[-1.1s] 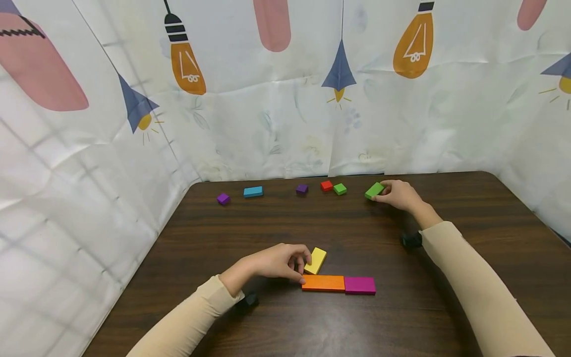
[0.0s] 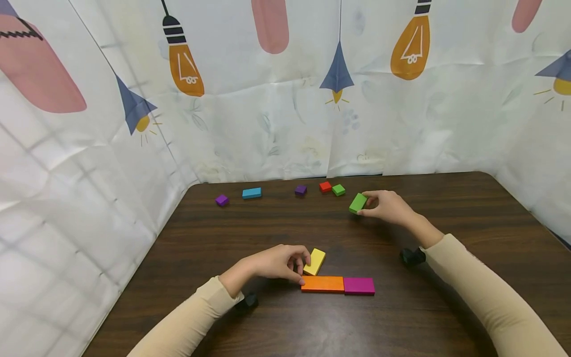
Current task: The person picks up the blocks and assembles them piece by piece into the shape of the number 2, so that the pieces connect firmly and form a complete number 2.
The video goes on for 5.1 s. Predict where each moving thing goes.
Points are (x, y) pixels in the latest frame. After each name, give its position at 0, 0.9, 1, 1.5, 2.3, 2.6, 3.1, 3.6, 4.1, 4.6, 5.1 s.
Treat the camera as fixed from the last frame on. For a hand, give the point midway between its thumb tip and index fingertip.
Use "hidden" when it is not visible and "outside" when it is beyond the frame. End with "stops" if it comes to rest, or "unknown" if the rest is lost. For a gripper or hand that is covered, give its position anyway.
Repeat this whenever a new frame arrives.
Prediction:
long green rectangular block: (358, 203) (349, 209) (348, 212) (348, 217) (341, 227) (338, 228) (331, 234) (330, 236) stops
right hand: (353, 204) (346, 212) (346, 214) (345, 220) (338, 228) (333, 231) (327, 236) (325, 238) (321, 241) stops

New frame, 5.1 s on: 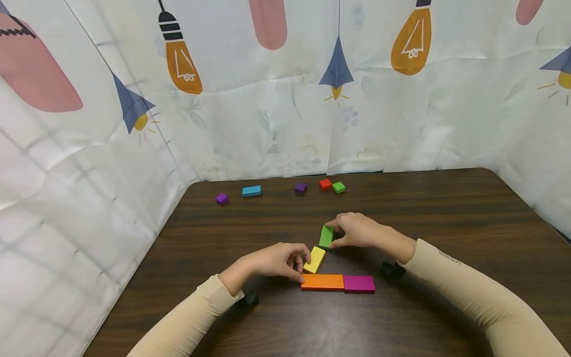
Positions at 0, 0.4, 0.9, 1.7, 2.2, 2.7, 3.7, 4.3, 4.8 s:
right hand: (320, 239) (319, 239) (318, 240) (321, 239) (321, 230) (327, 206) (332, 184) stops

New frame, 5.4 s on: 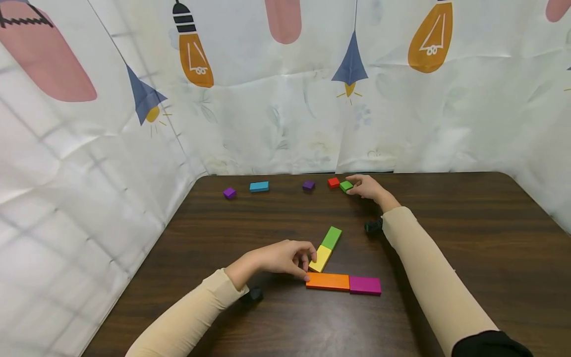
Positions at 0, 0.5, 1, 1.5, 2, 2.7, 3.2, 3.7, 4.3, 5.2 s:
small green square block: (346, 185) (346, 186) (348, 187) (350, 187) (351, 188) (344, 191) (344, 196) (344, 203) (342, 210) (339, 218)
right hand: (340, 185) (341, 186) (344, 187) (346, 187) (347, 187) (340, 192) (340, 196) (341, 203) (339, 212) (335, 219)

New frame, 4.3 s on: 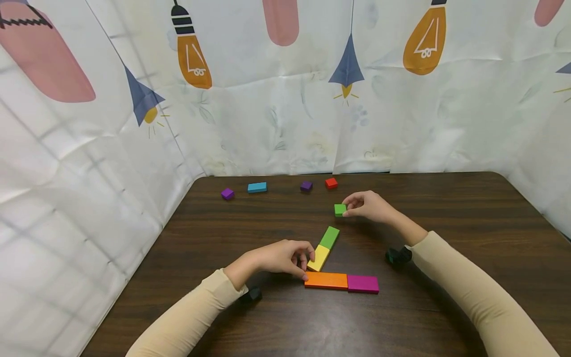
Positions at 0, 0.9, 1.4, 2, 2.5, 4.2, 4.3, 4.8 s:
small green square block: (340, 210) (336, 218) (335, 218) stops
right hand: (337, 211) (333, 219) (332, 220) (330, 222) (330, 223) (331, 223) (330, 223) (335, 215)

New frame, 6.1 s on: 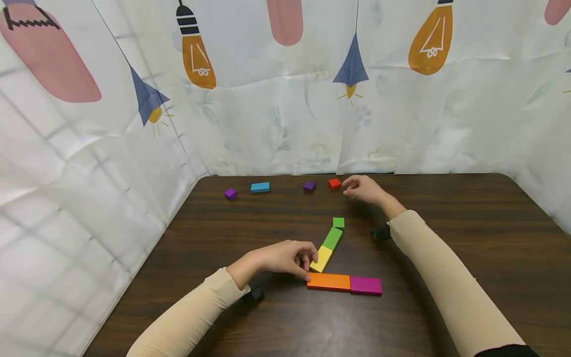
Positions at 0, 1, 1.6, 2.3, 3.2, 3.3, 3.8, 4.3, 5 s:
small red square block: (335, 183) (335, 183) (334, 184) (336, 189) (334, 190) (333, 191) (334, 199) (334, 203) (336, 207)
right hand: (337, 190) (331, 185) (328, 184) (330, 189) (328, 192) (328, 193) (328, 200) (328, 204) (331, 209)

